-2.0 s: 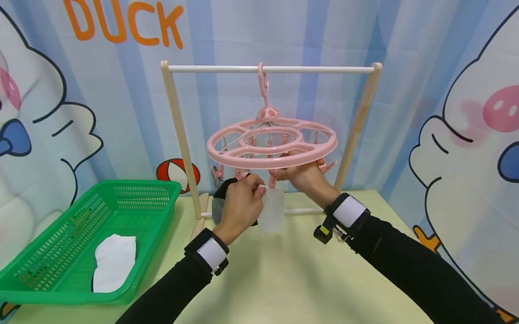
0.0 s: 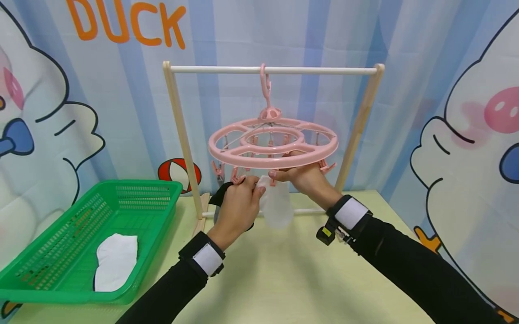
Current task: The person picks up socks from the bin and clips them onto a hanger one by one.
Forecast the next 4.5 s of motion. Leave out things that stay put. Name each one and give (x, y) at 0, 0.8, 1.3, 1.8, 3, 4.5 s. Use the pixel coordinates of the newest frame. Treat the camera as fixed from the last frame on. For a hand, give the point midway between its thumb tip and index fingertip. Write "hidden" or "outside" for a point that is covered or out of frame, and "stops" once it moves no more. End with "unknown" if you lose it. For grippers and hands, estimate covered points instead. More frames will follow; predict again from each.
white sock: (277, 203) (284, 204) (281, 205) (282, 208) (264, 197) (264, 197)
left hand: (262, 185) (266, 196) (270, 162) (269, 165) (261, 167) (241, 167)
right hand: (269, 167) (270, 168) (270, 167) (271, 169) (277, 193) (269, 188)

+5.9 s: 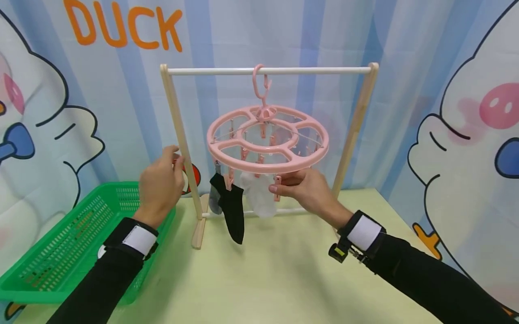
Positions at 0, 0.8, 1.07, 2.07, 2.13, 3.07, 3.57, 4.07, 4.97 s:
white sock: (101, 252) (101, 252) (117, 242) (146, 223) (149, 218) (213, 227) (260, 233) (275, 227) (280, 219)

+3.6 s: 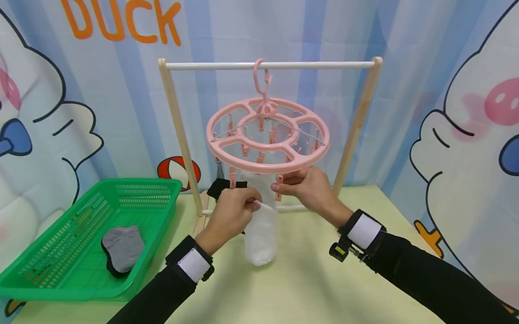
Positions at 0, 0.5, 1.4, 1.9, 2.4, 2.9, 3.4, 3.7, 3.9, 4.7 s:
white sock: (260, 234) (275, 228) (280, 220) (280, 222) (280, 215) (281, 217) (278, 218) (270, 217) (245, 213) (245, 213)
left hand: (260, 200) (269, 197) (271, 189) (271, 189) (266, 183) (268, 168) (265, 167) (261, 165) (257, 165) (235, 160)
right hand: (274, 184) (275, 183) (278, 183) (276, 184) (275, 185) (273, 183) (272, 183) (272, 183) (275, 187) (288, 184)

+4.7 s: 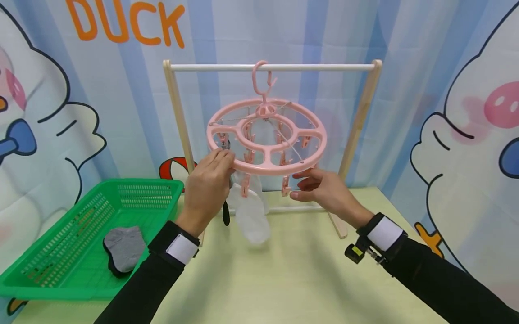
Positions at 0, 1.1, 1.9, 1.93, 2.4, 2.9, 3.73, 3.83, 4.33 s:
left hand: (237, 161) (232, 162) (169, 168) (164, 171) unknown
right hand: (289, 185) (278, 189) stops

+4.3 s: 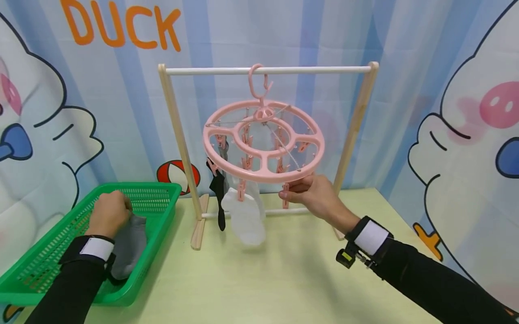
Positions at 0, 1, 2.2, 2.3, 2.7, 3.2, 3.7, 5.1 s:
gray sock: (129, 245) hidden (278, 232) (279, 231) (283, 226) (284, 223) (279, 223) (258, 226)

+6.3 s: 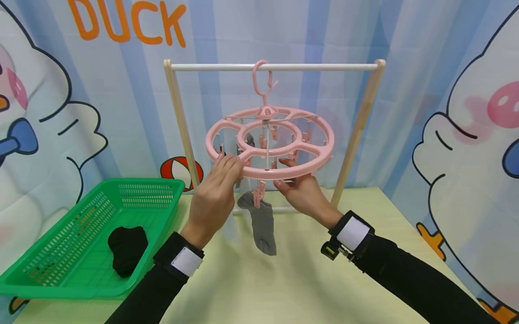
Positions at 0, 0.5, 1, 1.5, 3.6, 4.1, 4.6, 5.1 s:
black sock: (127, 249) (127, 249) (127, 249) (127, 249) hidden (133, 250) (136, 238) (168, 197)

